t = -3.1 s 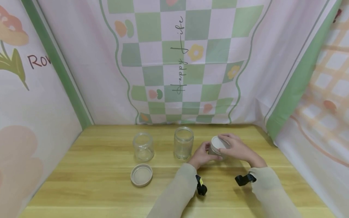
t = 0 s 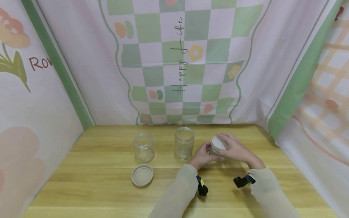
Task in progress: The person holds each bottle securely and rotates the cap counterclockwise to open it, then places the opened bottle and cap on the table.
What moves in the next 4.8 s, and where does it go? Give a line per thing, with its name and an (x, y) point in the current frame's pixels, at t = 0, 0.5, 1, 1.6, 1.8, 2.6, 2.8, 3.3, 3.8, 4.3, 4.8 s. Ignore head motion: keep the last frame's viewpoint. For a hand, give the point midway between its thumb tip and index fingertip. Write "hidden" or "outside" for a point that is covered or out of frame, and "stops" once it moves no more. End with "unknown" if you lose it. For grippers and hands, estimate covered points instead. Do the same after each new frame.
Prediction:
beige round jar lid: (220, 144) (220, 143) (220, 143) (221, 141) (222, 141) (227, 147) (230, 149) (233, 159) (230, 171) (229, 175) (229, 175)
right hand: (224, 142) (223, 141) (224, 141) (225, 139) (225, 139) (230, 147) (232, 149) (237, 156) (238, 167) (235, 174) (235, 174)

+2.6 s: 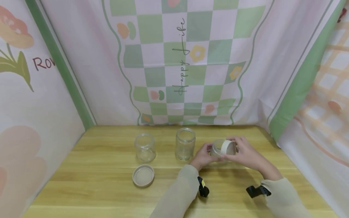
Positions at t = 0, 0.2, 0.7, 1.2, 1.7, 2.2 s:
beige round jar lid: (228, 148) (231, 150) (234, 160) (231, 172) (231, 176) (230, 176)
right hand: (232, 147) (234, 150) (238, 157) (239, 168) (237, 175) (236, 175)

